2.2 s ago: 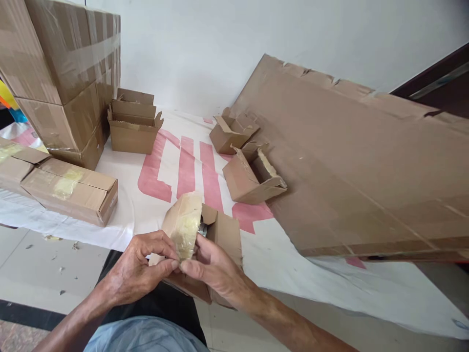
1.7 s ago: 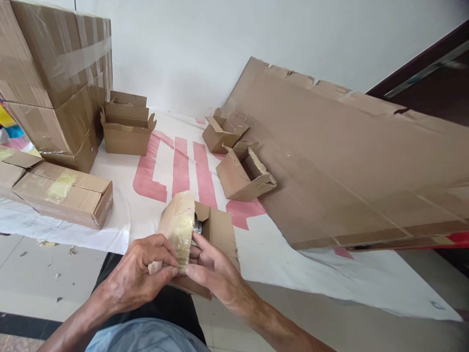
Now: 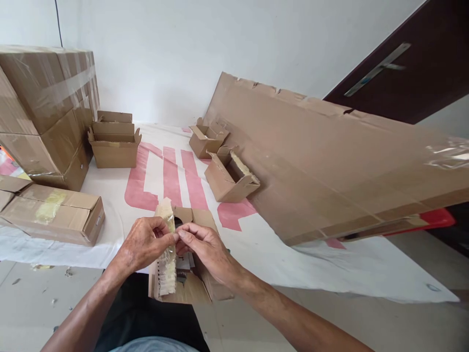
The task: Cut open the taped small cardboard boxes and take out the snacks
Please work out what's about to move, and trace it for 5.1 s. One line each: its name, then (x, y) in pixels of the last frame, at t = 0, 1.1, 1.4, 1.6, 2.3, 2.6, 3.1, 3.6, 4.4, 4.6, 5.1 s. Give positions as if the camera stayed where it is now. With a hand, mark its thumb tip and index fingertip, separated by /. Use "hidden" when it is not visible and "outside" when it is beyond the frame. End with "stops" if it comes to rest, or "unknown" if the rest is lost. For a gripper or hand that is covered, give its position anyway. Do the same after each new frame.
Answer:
small cardboard box with torn taped flap: (187, 254) (187, 255) (186, 255) (186, 256) (192, 258) (195, 259) (209, 264) (218, 264) (214, 255) (208, 253) (217, 259)
left hand: (176, 235)/(168, 244) (167, 238)/(164, 249) (167, 238)/(164, 248) (166, 237)/(162, 249) (168, 239)/(163, 250) (180, 244)/(173, 256) (180, 246)/(179, 260) (189, 243)/(186, 259) (177, 256)/(179, 259) (174, 263)/(178, 264) (183, 264)/(184, 267)
right hand: (176, 229)/(176, 241) (168, 236)/(174, 247) (167, 237)/(174, 251) (165, 241)/(175, 253) (183, 245)/(196, 253) (182, 249)/(198, 256) (184, 228)/(198, 243) (194, 245)/(207, 253) (205, 263)/(204, 258) (206, 262)/(206, 264) (209, 290)/(203, 280)

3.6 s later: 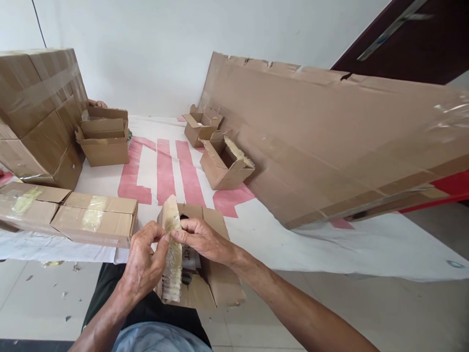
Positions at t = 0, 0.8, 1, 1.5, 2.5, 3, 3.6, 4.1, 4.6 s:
small cardboard box with torn taped flap: (194, 252) (193, 244) (189, 242) (197, 247) (180, 236) (183, 240) (189, 241) stops
left hand: (168, 234)/(165, 249) (158, 247)/(161, 250) (157, 254)/(162, 254) (165, 255)/(169, 258) (155, 249)/(164, 248) (153, 249)/(154, 252) (158, 262)/(162, 268) (165, 271)/(169, 276) (170, 274)/(174, 276)
right hand: (168, 235)/(187, 242) (181, 252)/(185, 247) (184, 251)/(188, 254) (185, 277)/(185, 269) (173, 243)/(180, 260) (183, 249)/(187, 234) (180, 281)/(178, 274) (183, 284)/(175, 288) (189, 284)/(180, 287)

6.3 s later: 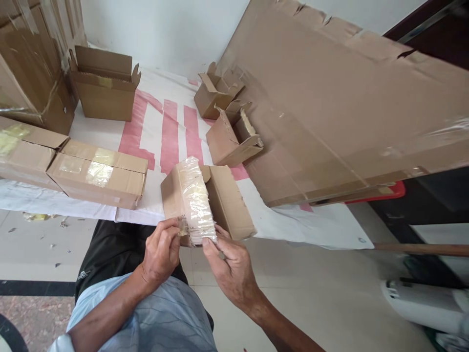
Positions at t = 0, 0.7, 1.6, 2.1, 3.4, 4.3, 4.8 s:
left hand: (179, 234)/(184, 234) (185, 238)/(195, 232) (177, 228)/(186, 222) (186, 240)/(196, 229) (189, 244)/(194, 238) (188, 242)/(200, 232) (186, 241)/(193, 227)
right hand: (204, 237)/(190, 245) (204, 238)/(188, 238) (204, 237)/(191, 245) (205, 236)/(190, 241) (199, 234)/(195, 233) (200, 232)/(190, 235) (189, 228)/(184, 230)

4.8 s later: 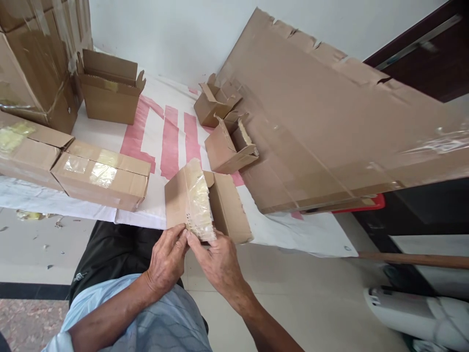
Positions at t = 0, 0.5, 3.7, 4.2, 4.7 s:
small cardboard box with torn taped flap: (203, 203) (202, 205) (216, 190) (208, 193) (207, 195)
green utility knife: hidden hidden (222, 204) (238, 212) (238, 212)
left hand: (186, 244)/(194, 230) (187, 248)/(192, 231) (155, 167)/(158, 161) unknown
right hand: (190, 231)/(185, 233) (193, 230)/(184, 233) (221, 206)/(219, 207) (192, 197)/(193, 191) (199, 200)/(185, 194)

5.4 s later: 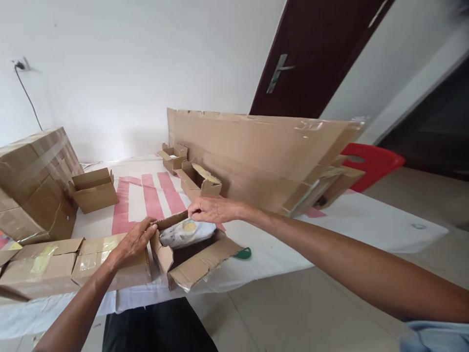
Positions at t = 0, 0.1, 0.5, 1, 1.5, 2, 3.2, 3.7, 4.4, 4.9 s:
small cardboard box with torn taped flap: (191, 252) (191, 254) (212, 262) (212, 262) (212, 262) (212, 262) hidden (177, 189) (106, 198) (102, 182)
white snack packet: (187, 233) (190, 224) (179, 198) (149, 196) (131, 170) (117, 178) hidden (103, 191) hidden hidden
left hand: (157, 226)/(160, 229) (154, 224)/(157, 218) (158, 212)/(155, 207) (138, 207)/(135, 206) (122, 188)/(119, 179) (111, 189)/(107, 186) unknown
right hand: (197, 217)/(199, 225) (201, 208)/(202, 216) (188, 172)/(189, 181) (164, 195)/(165, 198) (152, 171)/(152, 176) (130, 176)/(135, 180) unknown

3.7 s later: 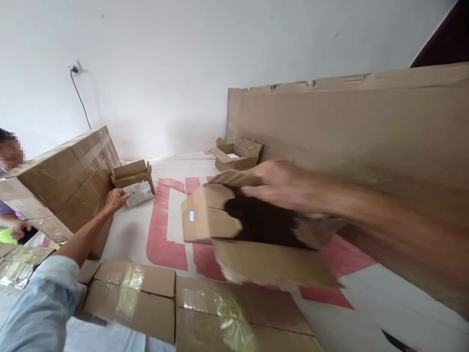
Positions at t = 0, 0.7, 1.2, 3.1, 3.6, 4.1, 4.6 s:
small cardboard box with torn taped flap: (256, 227) (140, 207) (139, 183) (129, 195) stops
green utility knife: (399, 342) (399, 342) hidden (256, 303) (254, 304) (303, 317) (350, 329)
small cardboard box sealed with yellowish tape: (242, 319) (242, 319) (242, 319) (255, 342) (254, 343) (254, 343) (259, 347)
left hand: (133, 194)/(130, 195) (138, 216)/(138, 214) (138, 186)/(135, 183) outside/(209, 308) outside/(213, 314) outside/(212, 317) outside/(231, 336)
right hand: (178, 207)/(177, 199) (172, 192)/(167, 188) (343, 331)/(307, 275) (267, 328)/outside (264, 324)/outside unknown

